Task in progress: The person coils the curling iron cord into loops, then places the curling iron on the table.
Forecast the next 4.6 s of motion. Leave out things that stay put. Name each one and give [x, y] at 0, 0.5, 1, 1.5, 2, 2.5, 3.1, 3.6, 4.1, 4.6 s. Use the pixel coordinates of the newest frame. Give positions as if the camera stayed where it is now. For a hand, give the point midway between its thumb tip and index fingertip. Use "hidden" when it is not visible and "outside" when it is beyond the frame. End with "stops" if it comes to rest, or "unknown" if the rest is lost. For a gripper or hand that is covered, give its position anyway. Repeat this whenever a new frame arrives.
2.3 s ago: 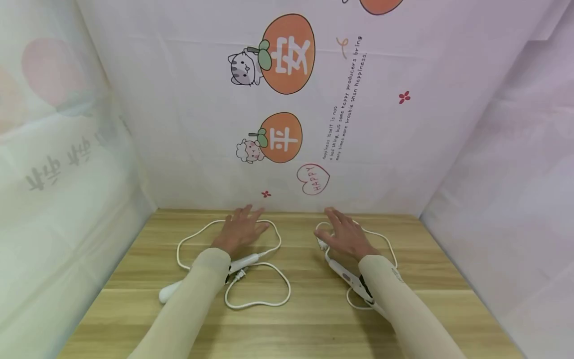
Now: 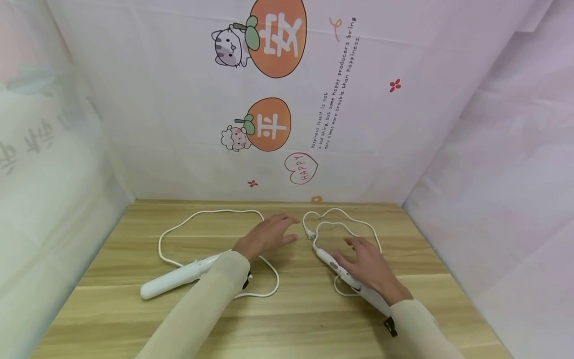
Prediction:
left hand: [303, 229] [308, 234] [311, 239] [317, 242] [321, 247] [325, 250] [325, 253] [321, 259] [314, 263] [304, 265]
right hand: [346, 247] [355, 259] [362, 270] [372, 280] [372, 288] [373, 293] [375, 293] [377, 289] [374, 289] [366, 284]

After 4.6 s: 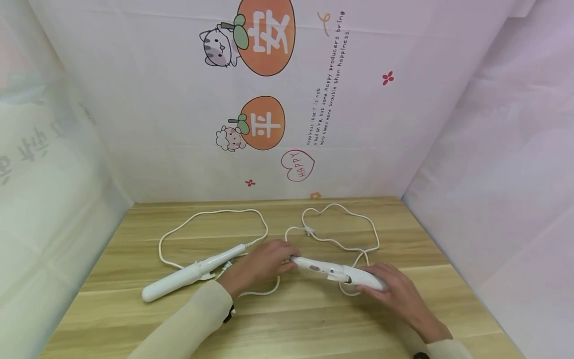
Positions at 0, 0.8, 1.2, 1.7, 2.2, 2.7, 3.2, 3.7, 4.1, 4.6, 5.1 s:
white curling iron with cord: [339, 273] [319, 267] [305, 263] [297, 262] [294, 261] [288, 259] [287, 255] [294, 250] [297, 245] [307, 228] [310, 238]
left hand: [303, 262] [283, 259] [269, 258] [260, 260] [254, 261] [243, 258] [239, 256] [244, 247] [245, 234] [254, 233] [257, 260]
right hand: [365, 280] [343, 274] [330, 267] [325, 266] [320, 264] [317, 260] [318, 254] [328, 251] [331, 247] [337, 236] [341, 242]

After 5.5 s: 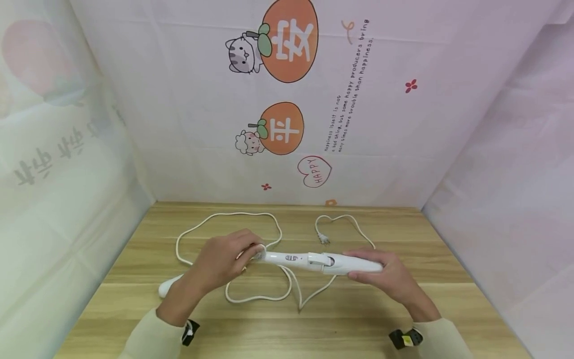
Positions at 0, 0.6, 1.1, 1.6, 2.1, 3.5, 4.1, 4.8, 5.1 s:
white curling iron with cord: [318, 262] [313, 265] [316, 246] [323, 241] [317, 264] [317, 242] [317, 249] [312, 269] [315, 268]
left hand: [268, 250] [270, 255] [270, 259] [274, 261] [268, 246] [275, 259] [270, 257] [268, 246] [274, 251]
right hand: [353, 265] [349, 266] [349, 252] [355, 248] [351, 265] [350, 247] [348, 253] [348, 269] [348, 268]

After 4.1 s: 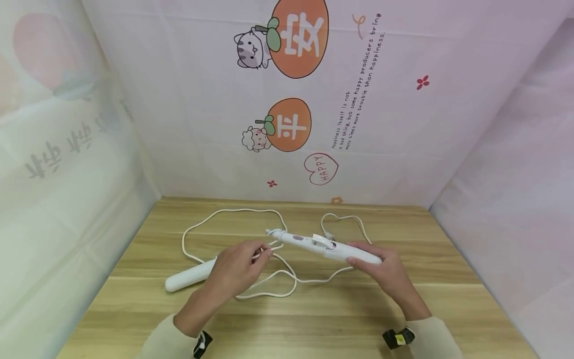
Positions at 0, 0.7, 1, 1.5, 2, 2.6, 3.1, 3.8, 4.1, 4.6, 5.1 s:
white curling iron with cord: [324, 247] [319, 267] [321, 267] [322, 254] [321, 247] [327, 246] [319, 266] [321, 265] [318, 258] [321, 243] [326, 240]
left hand: [276, 255] [274, 244] [280, 249] [284, 258] [286, 257] [283, 267] [276, 243] [276, 256] [277, 261] [283, 260] [279, 269]
right hand: [355, 252] [354, 268] [355, 267] [355, 256] [356, 251] [358, 252] [355, 267] [355, 264] [354, 259] [355, 249] [357, 246]

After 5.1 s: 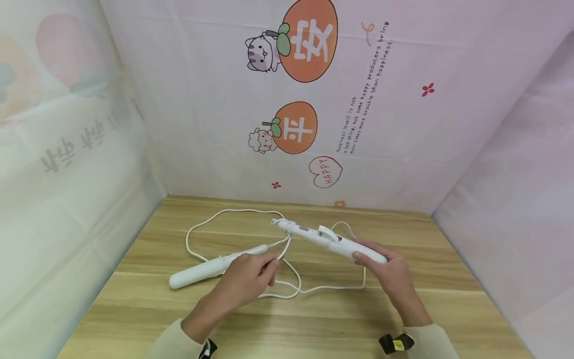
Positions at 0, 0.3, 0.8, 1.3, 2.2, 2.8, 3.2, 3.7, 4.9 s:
white curling iron with cord: [330, 241] [321, 257] [317, 271] [317, 268] [321, 243] [330, 230] [323, 243] [316, 258] [320, 256]
left hand: [283, 268] [278, 253] [278, 247] [278, 252] [287, 250] [287, 250] [280, 252] [280, 247] [284, 257]
right hand: [361, 248] [354, 260] [353, 270] [353, 267] [354, 249] [360, 240] [353, 249] [348, 261] [353, 258]

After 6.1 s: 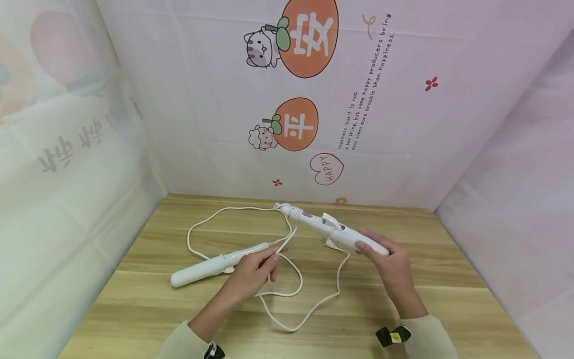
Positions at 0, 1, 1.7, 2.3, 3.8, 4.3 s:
white curling iron with cord: [334, 229] [318, 271] [321, 251] [331, 231] [319, 266] [320, 252]
right hand: [365, 238] [355, 269] [356, 253] [363, 240] [355, 264] [356, 253]

